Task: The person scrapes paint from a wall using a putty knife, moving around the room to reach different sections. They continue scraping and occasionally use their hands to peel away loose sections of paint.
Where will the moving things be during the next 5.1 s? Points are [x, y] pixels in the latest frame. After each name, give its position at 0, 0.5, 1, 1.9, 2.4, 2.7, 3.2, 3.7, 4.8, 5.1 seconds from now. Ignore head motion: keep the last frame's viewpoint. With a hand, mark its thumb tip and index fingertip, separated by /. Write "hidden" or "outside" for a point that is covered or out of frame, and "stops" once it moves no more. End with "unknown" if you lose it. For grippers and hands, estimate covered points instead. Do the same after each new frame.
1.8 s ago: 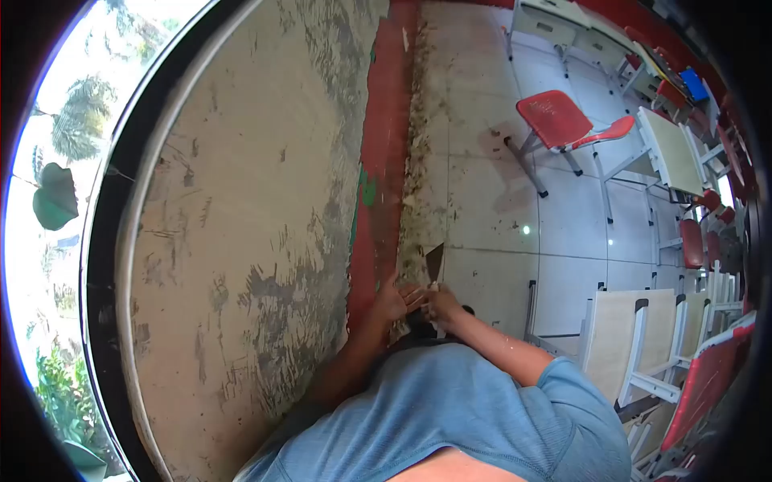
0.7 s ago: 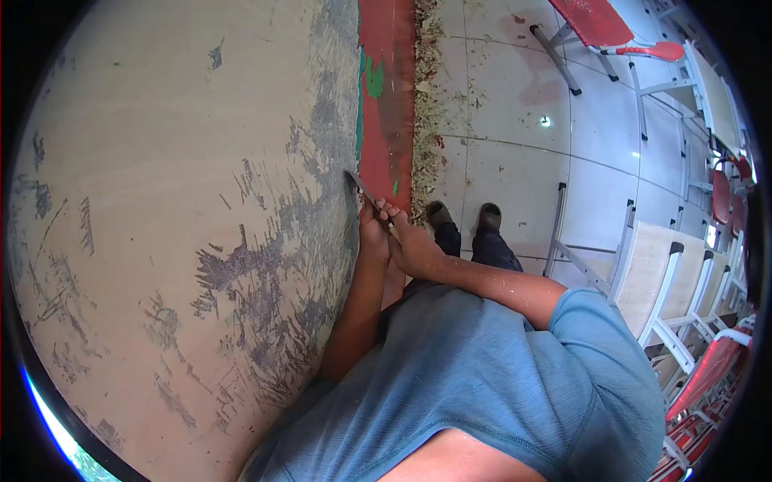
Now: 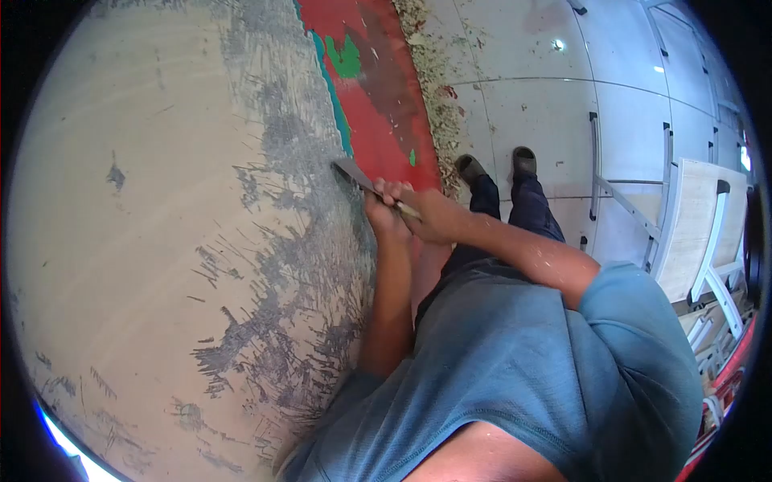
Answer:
putty knife with pale handle: [373, 189] [370, 182] [367, 176] [373, 166] [371, 160] [368, 153] [366, 154] [368, 148] [363, 140] [364, 135]
left hand: [372, 183]/[378, 192] [373, 176]/[377, 184] [369, 172]/[374, 180] [369, 153]/[377, 161] [373, 155]/[379, 161] [364, 142]/[372, 151] [366, 143]/[372, 151] [364, 139]/[373, 145] [364, 138]/[368, 141] [366, 133]/[370, 137]
right hand: [407, 213]/[397, 197] [409, 205]/[400, 190] [404, 198]/[399, 187] [405, 182]/[397, 170] [401, 172]/[394, 163] [403, 168]/[397, 158] [406, 171]/[397, 162] [402, 163]/[393, 152] [411, 161]/[397, 153] [410, 148]/[397, 140]

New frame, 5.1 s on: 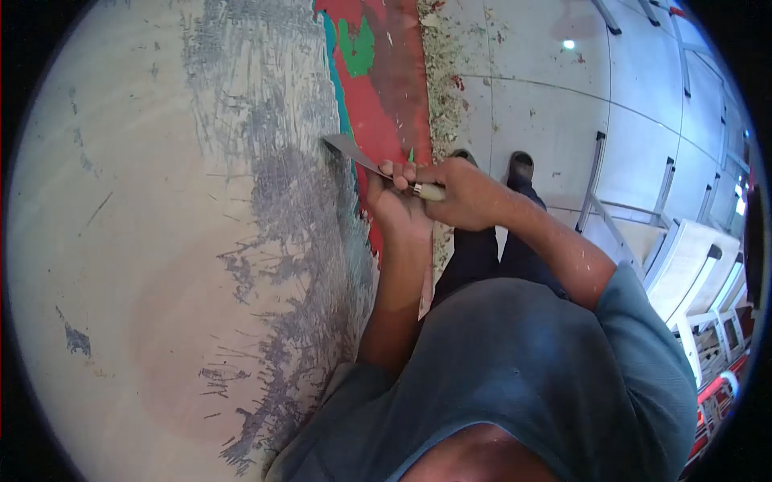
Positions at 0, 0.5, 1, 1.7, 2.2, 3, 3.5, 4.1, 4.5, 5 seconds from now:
putty knife with pale handle: [379, 171] [376, 177] [375, 186] [388, 162] [385, 124] [384, 79] [383, 180] [387, 170] [389, 179] [389, 160]
left hand: [380, 165]/[386, 174] [369, 167]/[379, 181] [373, 179]/[383, 187] [387, 153]/[391, 163] [385, 119]/[390, 128] [373, 71]/[386, 82] [379, 171]/[382, 177] [378, 159]/[384, 167] [384, 166]/[386, 172] [381, 148]/[388, 157]
right hand: [435, 201]/[420, 186] [437, 210]/[419, 198] [425, 218]/[409, 202] [432, 183]/[411, 165] [440, 156]/[423, 141] [440, 117]/[423, 100] [433, 219]/[418, 191] [445, 204]/[421, 184] [442, 212]/[425, 193] [444, 192]/[423, 174]

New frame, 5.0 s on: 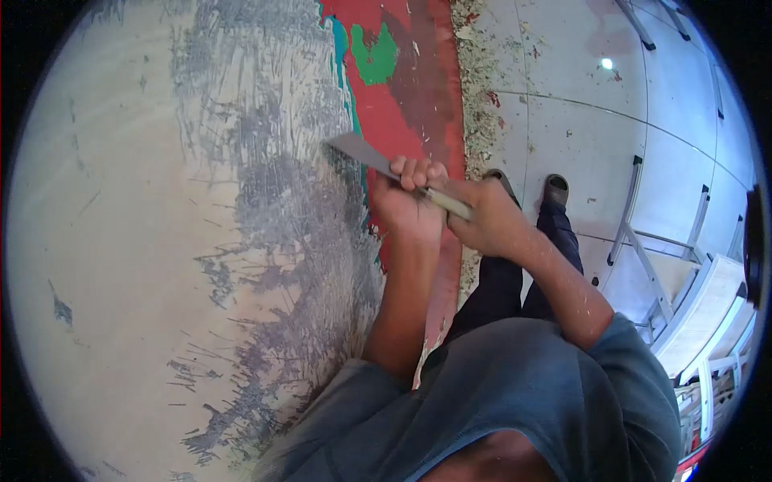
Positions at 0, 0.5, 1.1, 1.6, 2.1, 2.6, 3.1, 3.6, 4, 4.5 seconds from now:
putty knife with pale handle: [394, 175] [395, 150] [388, 153] [389, 137] [379, 116] [378, 94] [382, 62] [359, 111] [378, 111] [379, 103]
left hand: [387, 161]/[393, 171] [387, 141]/[390, 150] [377, 136]/[381, 145] [375, 124]/[378, 131] [366, 100]/[373, 114] [376, 86]/[373, 91] [374, 50]/[382, 65] [362, 115]/[362, 119] [374, 101]/[375, 107] [374, 95]/[372, 98]
right hand: [453, 213]/[431, 191] [455, 187]/[435, 168] [449, 180]/[425, 160] [447, 163]/[427, 144] [443, 141]/[425, 124] [432, 125]/[419, 115] [453, 98]/[427, 68] [428, 155]/[407, 132] [444, 148]/[430, 132] [445, 137]/[432, 126]

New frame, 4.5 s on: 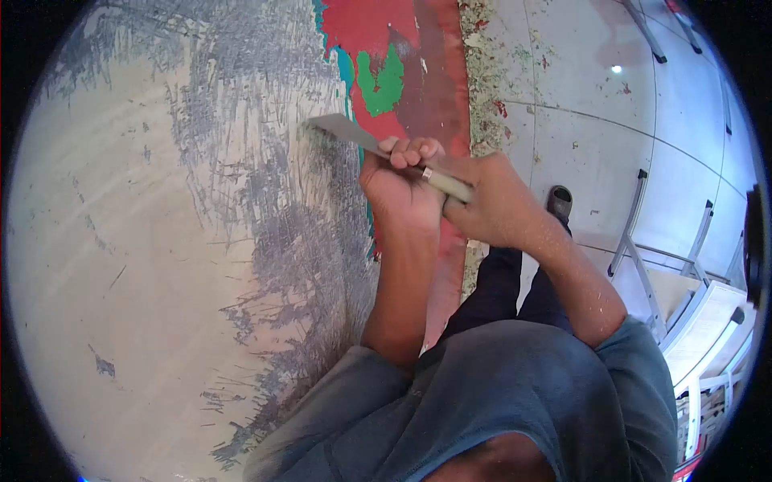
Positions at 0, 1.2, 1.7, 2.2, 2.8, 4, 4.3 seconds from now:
putty knife with pale handle: [385, 153] [385, 171] [382, 160] [388, 165] [388, 151] [391, 131] [390, 125]
left hand: [380, 141]/[378, 148] [381, 168]/[382, 177] [379, 151]/[379, 157] [386, 159]/[386, 165] [378, 142]/[381, 147] [384, 122]/[385, 138] [380, 109]/[384, 121]
right hand: [447, 191]/[436, 178] [448, 216]/[435, 204] [446, 204]/[433, 190] [450, 197]/[437, 183] [452, 185]/[438, 171] [450, 164]/[440, 146] [458, 160]/[439, 141]

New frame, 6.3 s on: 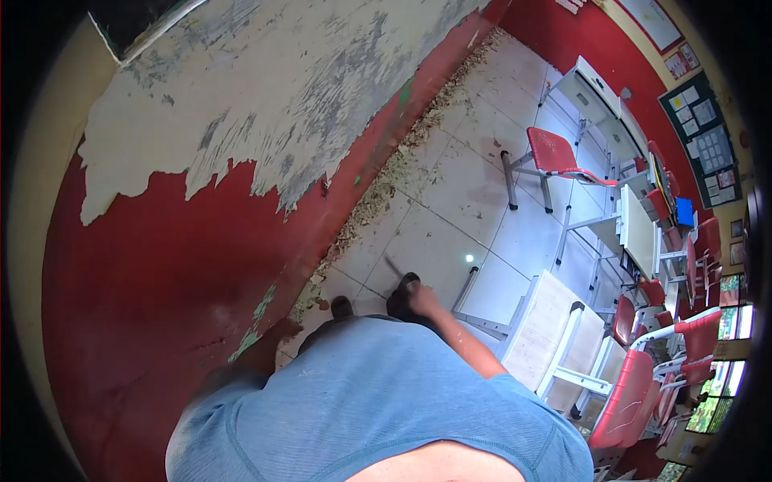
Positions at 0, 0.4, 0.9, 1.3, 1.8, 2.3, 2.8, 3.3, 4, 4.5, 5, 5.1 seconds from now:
putty knife with pale handle: [402, 276] [458, 275] [500, 284] [453, 240] [290, 255] [285, 263] [311, 230] [308, 308] [307, 208] [321, 205] [343, 167] [354, 152]
left hand: [303, 327]/[301, 329] [286, 291]/[288, 293] [343, 197]/[338, 197] [373, 240]/[372, 248] [296, 255]/[307, 254] [281, 264]/[300, 265] [263, 280]/[282, 276] [311, 309]/[320, 320] [308, 219]/[305, 227] [325, 208]/[316, 220] [340, 177]/[339, 184] [350, 165]/[351, 172]
right hand: [413, 295]/[414, 286] [463, 283]/[464, 283] [503, 292]/[500, 290] [455, 262]/[454, 243] [305, 302]/[304, 266] [285, 304]/[293, 271] [300, 268]/[312, 240] [326, 364]/[321, 335] [433, 363]/[434, 360] [496, 318]/[494, 312] [502, 321]/[499, 318] [510, 312]/[507, 310]

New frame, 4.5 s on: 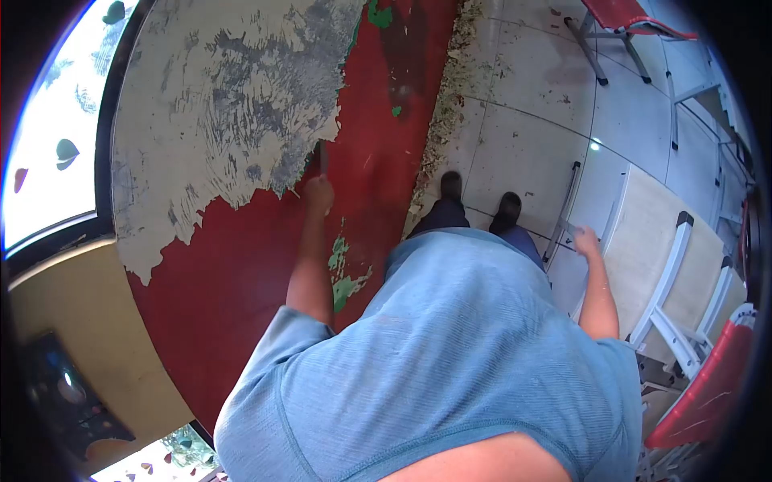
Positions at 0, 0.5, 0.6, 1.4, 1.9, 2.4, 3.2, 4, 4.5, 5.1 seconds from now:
putty knife with pale handle: [322, 171] [334, 126] [334, 110] [355, 50] [368, 3] outside outside outside outside hidden
left hand: [324, 173]/[326, 184] [334, 137]/[340, 140] [334, 123]/[342, 127] [355, 59]/[362, 66] [369, 12]/[377, 19] outside outside outside outside unknown
right hand: [576, 235]/[576, 227] [582, 240]/[582, 235] [590, 229]/[589, 224] [563, 130]/[563, 129] [570, 91]/[569, 93] [606, 59]/[604, 61] [571, 7]/[571, 9] outside outside outside

